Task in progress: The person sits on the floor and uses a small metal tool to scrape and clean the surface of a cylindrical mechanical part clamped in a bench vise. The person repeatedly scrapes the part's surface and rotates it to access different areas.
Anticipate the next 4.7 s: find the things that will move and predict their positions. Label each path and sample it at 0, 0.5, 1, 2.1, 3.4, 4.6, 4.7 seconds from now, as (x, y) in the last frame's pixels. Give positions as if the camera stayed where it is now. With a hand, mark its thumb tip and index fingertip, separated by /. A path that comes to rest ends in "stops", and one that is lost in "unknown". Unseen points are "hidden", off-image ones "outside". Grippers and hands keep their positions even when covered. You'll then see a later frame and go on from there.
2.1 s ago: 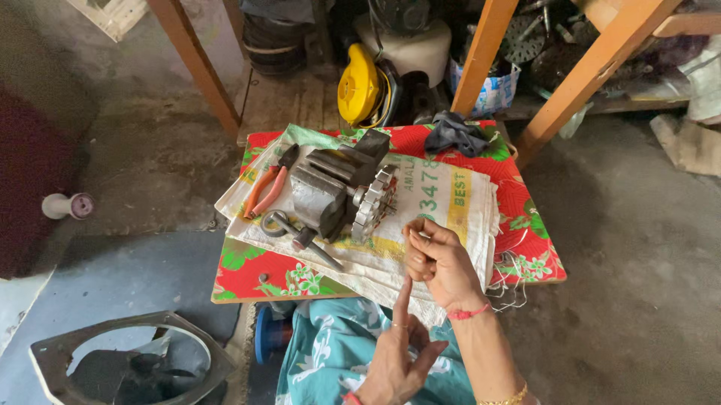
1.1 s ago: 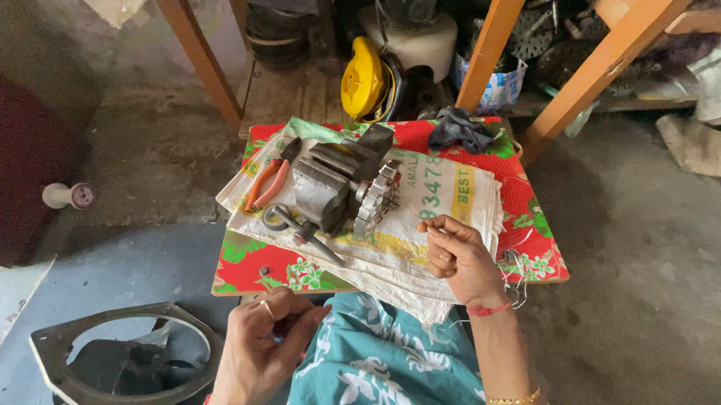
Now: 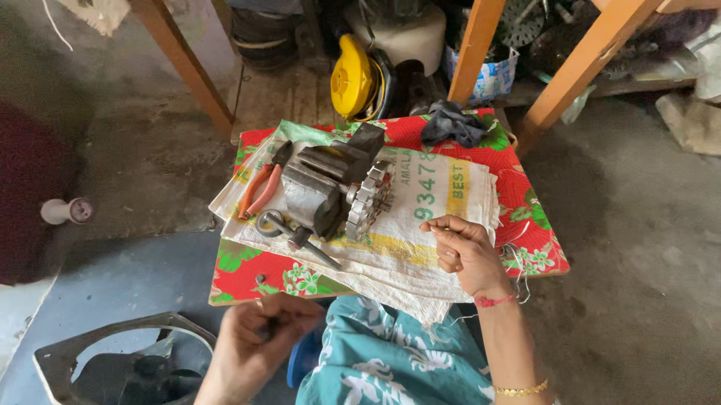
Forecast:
thin copper wire: (425, 227) (431, 235) (429, 231) (442, 228) (513, 215) (395, 201) (400, 198)
left hand: (309, 322)/(316, 311) (242, 325)/(263, 345) (264, 308)/(270, 349) (341, 251)/(355, 259) (266, 362)/(260, 373) (396, 286)/(403, 268) (390, 245)/(398, 220)
right hand: (437, 231)/(427, 231) (440, 238)/(433, 238) (436, 236)/(430, 234) (453, 221)/(445, 218) (510, 212)/(514, 230) (399, 198)/(398, 200) (405, 197)/(403, 202)

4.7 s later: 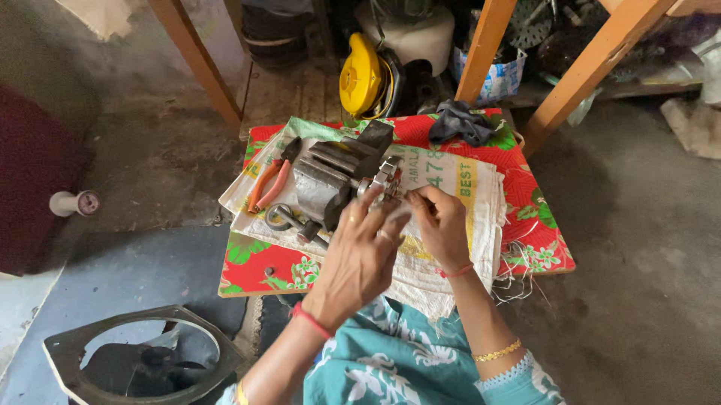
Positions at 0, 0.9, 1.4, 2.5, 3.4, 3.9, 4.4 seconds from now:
thin copper wire: (408, 196) (426, 210) (435, 218) (398, 198) (382, 180) stops
left hand: (398, 241)/(406, 216) (398, 196)/(403, 194) (399, 199)/(405, 194) (404, 219)/(405, 215) (369, 151)/(369, 157) (356, 149)/(360, 156) (359, 142)/(360, 151)
right hand: (413, 194)/(411, 199) (478, 220)/(481, 209) (441, 219)/(437, 220) (418, 227)/(400, 197) (395, 192)/(393, 188) (395, 189)/(392, 184) (393, 186)/(392, 182)

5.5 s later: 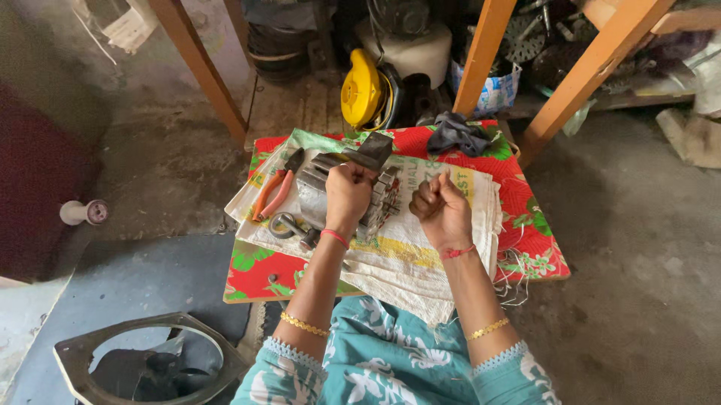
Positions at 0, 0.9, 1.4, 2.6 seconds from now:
thin copper wire: (419, 186) (417, 230) (425, 194) (392, 194)
left hand: (369, 177)/(369, 176) (377, 193)/(378, 176) (409, 225)/(408, 225) (367, 149)/(364, 159)
right hand: (449, 172)/(437, 191) (423, 229)/(427, 249) (446, 192)/(438, 200) (401, 210)/(400, 191)

